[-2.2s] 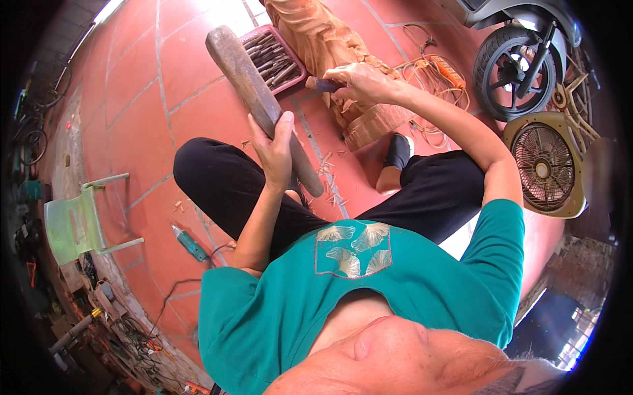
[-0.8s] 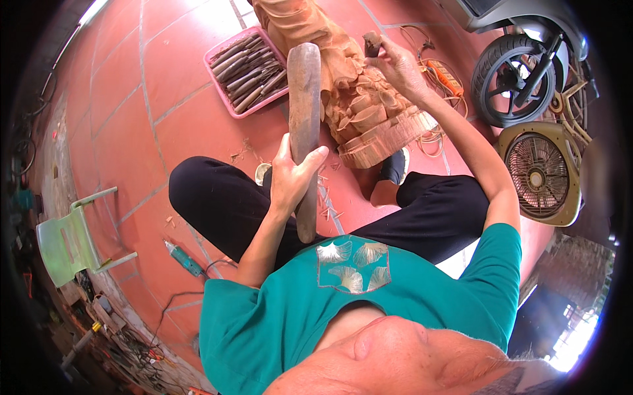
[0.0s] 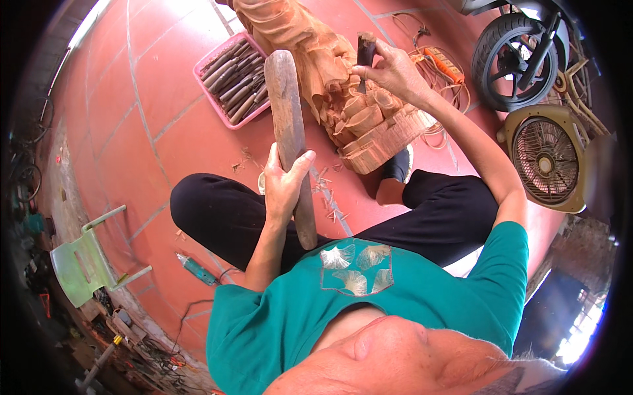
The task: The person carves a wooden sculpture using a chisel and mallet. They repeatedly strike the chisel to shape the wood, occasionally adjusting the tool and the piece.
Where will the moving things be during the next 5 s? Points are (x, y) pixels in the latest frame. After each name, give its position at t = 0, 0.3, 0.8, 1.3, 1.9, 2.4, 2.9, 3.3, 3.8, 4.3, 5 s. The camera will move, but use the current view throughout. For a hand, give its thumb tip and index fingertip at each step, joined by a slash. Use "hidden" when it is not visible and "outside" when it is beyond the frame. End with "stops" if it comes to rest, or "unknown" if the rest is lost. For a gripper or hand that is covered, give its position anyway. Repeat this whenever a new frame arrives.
long wooden mallet stick: (292, 146) (289, 147) (287, 150) (315, 106) (348, 97) (304, 94) (259, 116) (251, 116) (246, 113) (271, 130) (267, 120)
dark-handled carving chisel: (364, 59) (369, 65) (374, 75) (376, 83) (366, 83) (383, 65) (348, 66) (338, 72) (330, 80) (339, 73) (360, 63)
left hand: (310, 153)/(301, 148) (305, 154)/(298, 150) (305, 157)/(296, 151) (338, 132)/(320, 95) (380, 123)/(342, 84) (330, 104)/(298, 76) (281, 99)/(276, 87) (272, 94)/(267, 78) (264, 96)/(256, 88) (290, 130)/(279, 115) (290, 127)/(273, 113)
right hand: (355, 70)/(360, 50) (355, 75)/(365, 57) (359, 86)/(368, 75) (366, 95)/(372, 82) (359, 97)/(363, 80) (373, 74)/(375, 63) (350, 73)/(338, 51) (340, 81)/(329, 58) (335, 88)/(322, 67) (343, 86)/(328, 62) (365, 74)/(348, 52)

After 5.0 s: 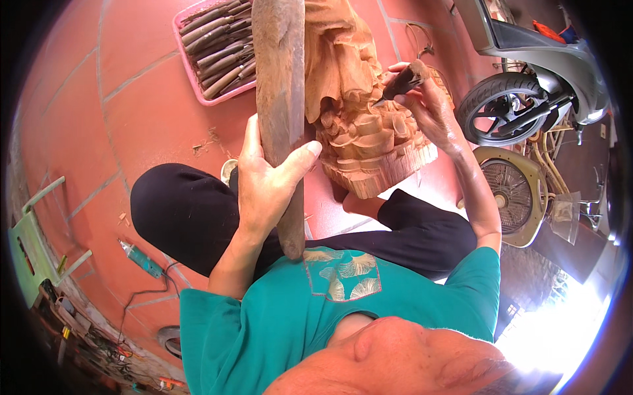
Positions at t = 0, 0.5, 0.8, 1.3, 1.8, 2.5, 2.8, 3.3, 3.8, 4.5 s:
long wooden mallet stick: (283, 123) (281, 117) (279, 120) (307, 122) (309, 141) (296, 139) (292, 137) (298, 139) (291, 149) (302, 153)
dark-handled carving chisel: (399, 85) (385, 91) (373, 99) (349, 103) (351, 100) (360, 86) (351, 94) (342, 100) (367, 82) (350, 99)
left hand: (316, 145)/(291, 114) (314, 139)/(287, 111) (310, 139)/(287, 112) (332, 157)/(296, 118) (326, 156)/(296, 131) (322, 161)/(298, 129) (320, 165)/(290, 126) (325, 164)/(291, 133) (317, 163)/(295, 139) (318, 164)/(293, 144)
right hand: (398, 97)/(391, 68) (386, 105)/(374, 78) (380, 111)/(366, 88) (356, 116)/(348, 89) (354, 112)/(346, 84) (361, 98)/(356, 70) (355, 106)/(349, 80) (350, 106)/(343, 88) (365, 91)/(365, 74) (353, 111)/(341, 86)

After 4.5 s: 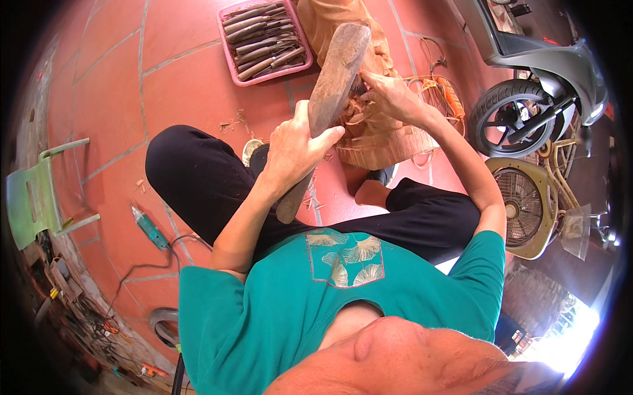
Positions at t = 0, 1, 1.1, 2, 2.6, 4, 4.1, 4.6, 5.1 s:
long wooden mallet stick: (320, 118) (311, 102) (311, 101) (324, 117) (310, 108) (328, 122) (328, 120) (309, 111) (308, 104)
dark-handled carving chisel: (364, 84) (371, 76) (368, 82) (367, 87) (370, 86) (370, 97) (369, 97) (374, 83) (363, 82)
left hand: (333, 129)/(313, 112) (332, 115)/(313, 102) (332, 114)/(313, 102) (339, 130)/(313, 107) (326, 119)/(302, 102) (342, 137)/(319, 105) (343, 137)/(319, 105) (329, 121)/(299, 105) (325, 118)/(300, 101)
right hand: (367, 95)/(356, 73) (362, 83)/(371, 68) (359, 89)/(367, 72) (349, 98)/(354, 77) (361, 95)/(368, 82) (351, 104)/(357, 87) (350, 105)/(357, 88) (363, 91)/(368, 80) (353, 91)/(363, 80)

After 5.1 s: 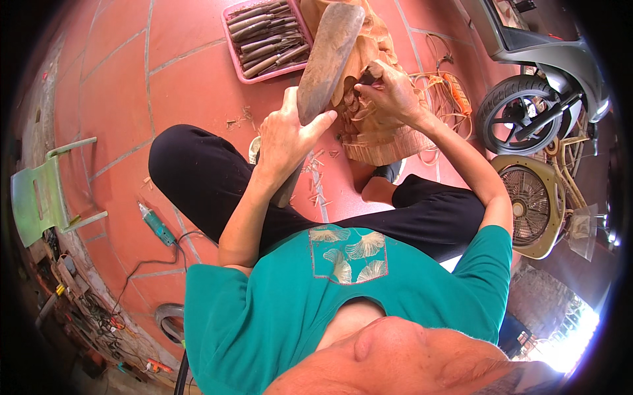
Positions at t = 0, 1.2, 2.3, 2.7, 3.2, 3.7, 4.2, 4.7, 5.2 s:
long wooden mallet stick: (313, 101) (325, 102) (295, 97) (294, 101) (296, 101) (295, 100) (293, 101) (294, 91) (317, 101)
dark-handled carving chisel: (368, 78) (357, 79) (424, 61) (435, 66) (429, 61) (384, 44) (356, 56) (347, 70) (347, 71)
left hand: (330, 115)/(304, 97) (343, 116)/(317, 101) (312, 93)/(305, 94) (309, 93)/(305, 97) (312, 95)/(306, 97) (315, 96)/(306, 93) (313, 97)/(305, 92) (315, 102)/(301, 90) (337, 119)/(316, 105)
right hand: (358, 87)/(368, 76) (348, 89)/(355, 73) (413, 60)/(418, 51) (430, 60)/(431, 55) (426, 59)/(429, 48) (377, 51)/(379, 34) (352, 67)/(351, 43) (349, 79)/(343, 61) (352, 81)/(344, 64)

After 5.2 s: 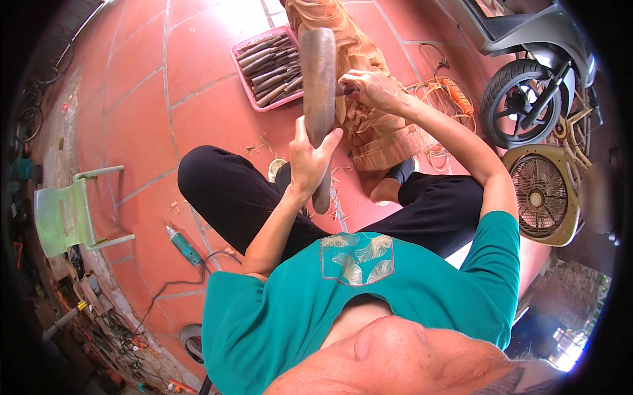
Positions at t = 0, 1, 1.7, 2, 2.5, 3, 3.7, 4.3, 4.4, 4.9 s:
long wooden mallet stick: (319, 117) (314, 110) (327, 120) (319, 117) (317, 116) (316, 94) (326, 113) (315, 98) (313, 86) (320, 82)
dark-handled carving chisel: (345, 89) (352, 71) (356, 75) (361, 81) (352, 57) (346, 63) (350, 67) (349, 57) stops
left hand: (339, 131)/(320, 121) (334, 123)/(318, 116) (344, 128)/(323, 118) (338, 123)/(322, 115) (337, 121)/(321, 113) (340, 112)/(320, 103) (342, 119)/(323, 112) (337, 99)/(318, 90) (339, 90)/(317, 82) (344, 90)/(321, 83)
right hand: (351, 97)/(341, 83) (354, 77)/(351, 68) (356, 80)/(344, 67) (360, 87)/(355, 74) (352, 65)/(348, 52) (350, 72)/(347, 59) (350, 76)/(345, 68) (352, 64)/(350, 55) (349, 64)/(349, 55) (347, 66)/(345, 56)

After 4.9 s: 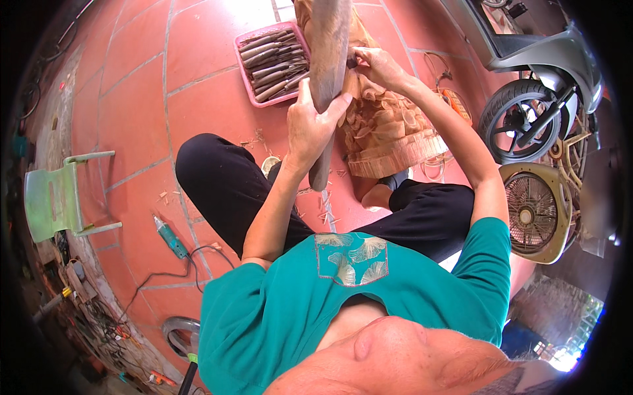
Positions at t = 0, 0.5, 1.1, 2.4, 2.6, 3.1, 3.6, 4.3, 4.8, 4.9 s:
long wooden mallet stick: (325, 84) (317, 96) (316, 93) (328, 101) (318, 95) (318, 95) (321, 76) (325, 101) stops
dark-handled carving chisel: (352, 62) (360, 71) (363, 50) (361, 59) (351, 83) (362, 53) (356, 52) (355, 51) (413, 44) (421, 51)
left hand: (350, 95)/(325, 85) (339, 97)/(318, 87) (337, 96)/(318, 85) (346, 104)/(326, 95) (339, 98)/(320, 89) (337, 97)/(322, 86) (345, 91)/(323, 82) (344, 103)/(325, 96) stops
right hand: (351, 69)/(352, 58) (363, 76)/(355, 68) (360, 59)/(357, 47) (353, 67)/(348, 56) (357, 77)/(348, 70) (359, 60)/(358, 47) (357, 58)/(352, 48) (356, 62)/(349, 52) (405, 47)/(412, 38) (411, 49)/(420, 38)

